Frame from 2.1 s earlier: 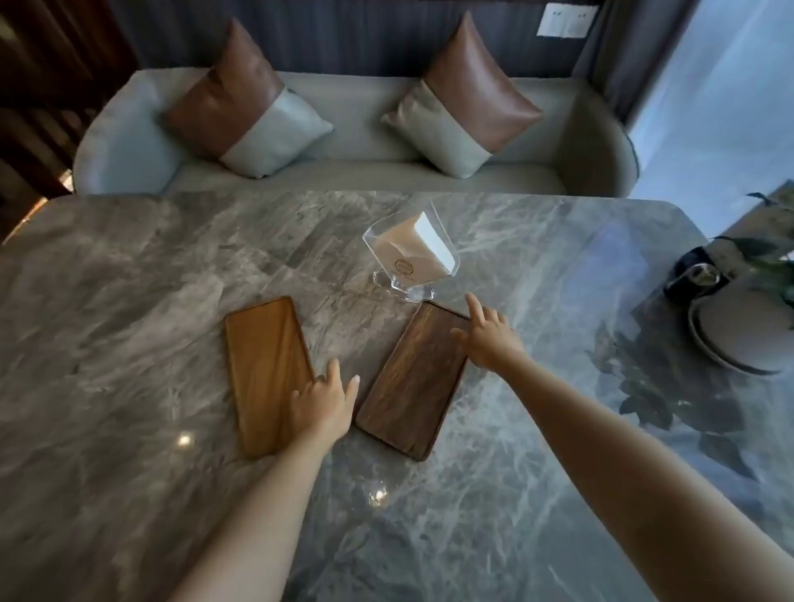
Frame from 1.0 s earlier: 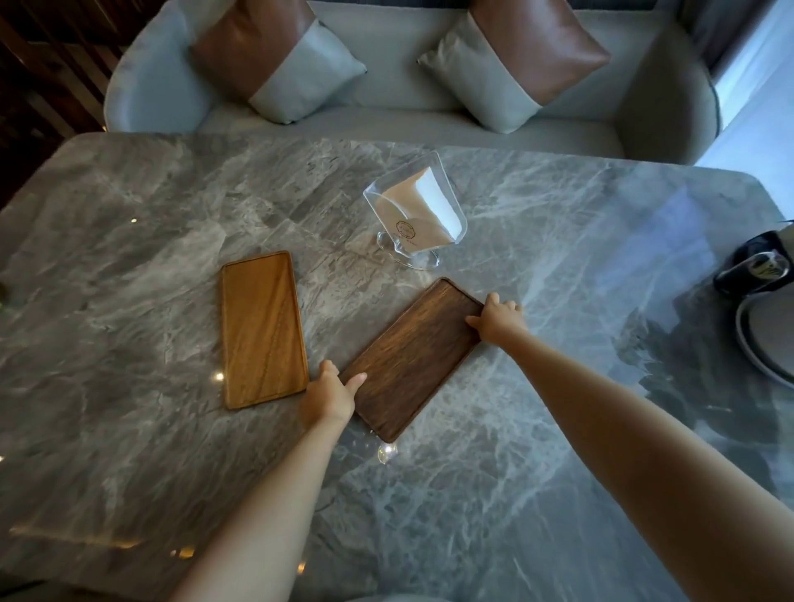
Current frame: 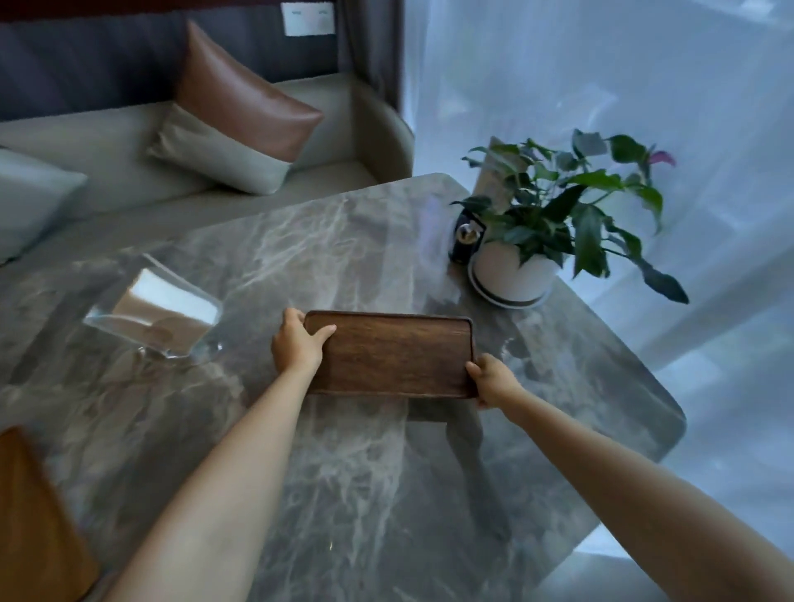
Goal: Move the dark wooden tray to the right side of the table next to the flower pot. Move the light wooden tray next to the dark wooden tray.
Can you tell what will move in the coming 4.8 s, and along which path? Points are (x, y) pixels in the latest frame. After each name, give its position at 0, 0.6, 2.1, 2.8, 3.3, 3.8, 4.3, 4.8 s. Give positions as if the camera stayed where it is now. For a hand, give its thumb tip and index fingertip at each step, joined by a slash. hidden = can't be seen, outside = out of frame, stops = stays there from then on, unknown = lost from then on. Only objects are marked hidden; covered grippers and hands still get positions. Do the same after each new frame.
dark wooden tray: (391, 355) (472, 337) (464, 315) stops
light wooden tray: (27, 528) (27, 528) (27, 528) (27, 528) (27, 528) (12, 541) (29, 535) (18, 554)
left hand: (332, 325)/(304, 324) (438, 294)/(408, 274) (404, 294)/(394, 261) (27, 407)/outside outside outside outside outside
right hand: (466, 361)/(471, 373) (526, 371)/(529, 373) (474, 321)/(503, 288) (120, 375)/(136, 302) outside (47, 565)/(104, 510) (82, 557)/(118, 552) (104, 542)/(113, 561)

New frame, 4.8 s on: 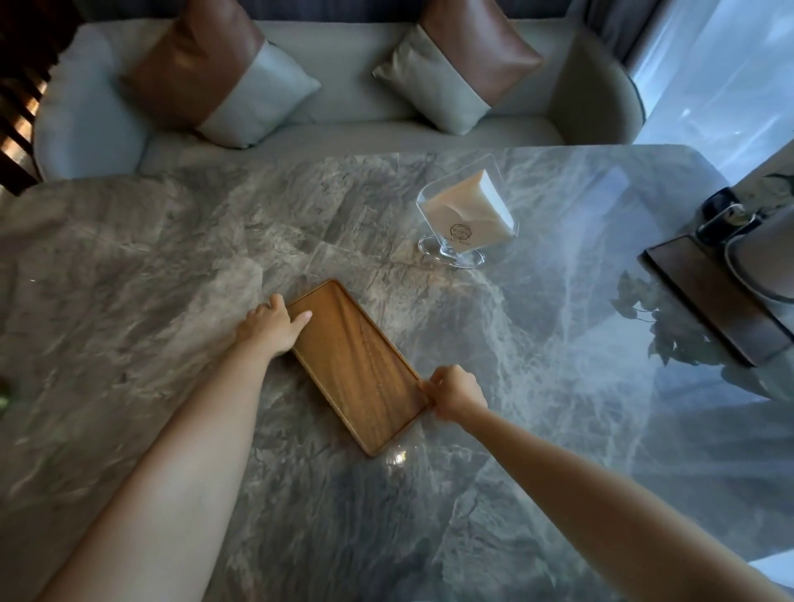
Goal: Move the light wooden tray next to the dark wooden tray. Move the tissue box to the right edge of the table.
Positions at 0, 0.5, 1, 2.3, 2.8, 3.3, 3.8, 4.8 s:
light wooden tray: (356, 366) (475, 349) (616, 338) (674, 323) (661, 310) (660, 304) stops
left hand: (306, 310)/(274, 305) (424, 295)/(384, 277) (572, 288)/(532, 273) (629, 291)/(594, 254) (623, 274)/(590, 239) (621, 266)/(594, 235) (611, 209)/(606, 174) (451, 201)/(424, 174)
right hand: (422, 379)/(428, 394) (547, 364)/(555, 381) (692, 363)/(690, 381) (740, 344)/(753, 354) (720, 332)/(721, 343) (717, 323)/(721, 341) (668, 229)/(682, 214) (475, 220)/(503, 175)

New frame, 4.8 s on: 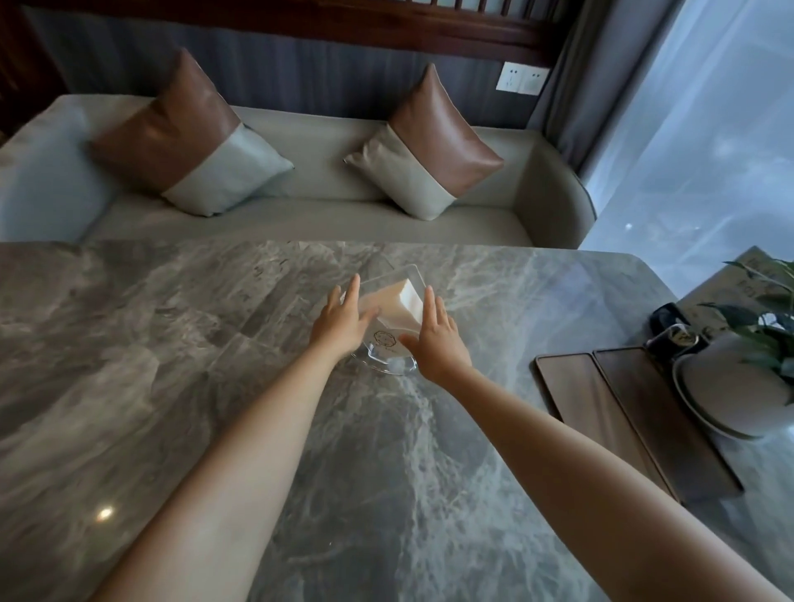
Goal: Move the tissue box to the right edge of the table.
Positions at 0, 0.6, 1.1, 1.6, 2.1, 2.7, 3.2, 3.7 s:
clear acrylic tissue holder with napkins: (392, 320) (419, 375) (516, 485) (688, 577) outside outside outside outside
left hand: (376, 304)/(352, 273) (416, 370)/(387, 326) (517, 495)/(481, 447) (704, 598)/(655, 516) outside outside outside outside
right hand: (396, 331)/(430, 283) (439, 386)/(466, 338) (548, 509)/(572, 446) outside/(762, 556) outside outside outside outside

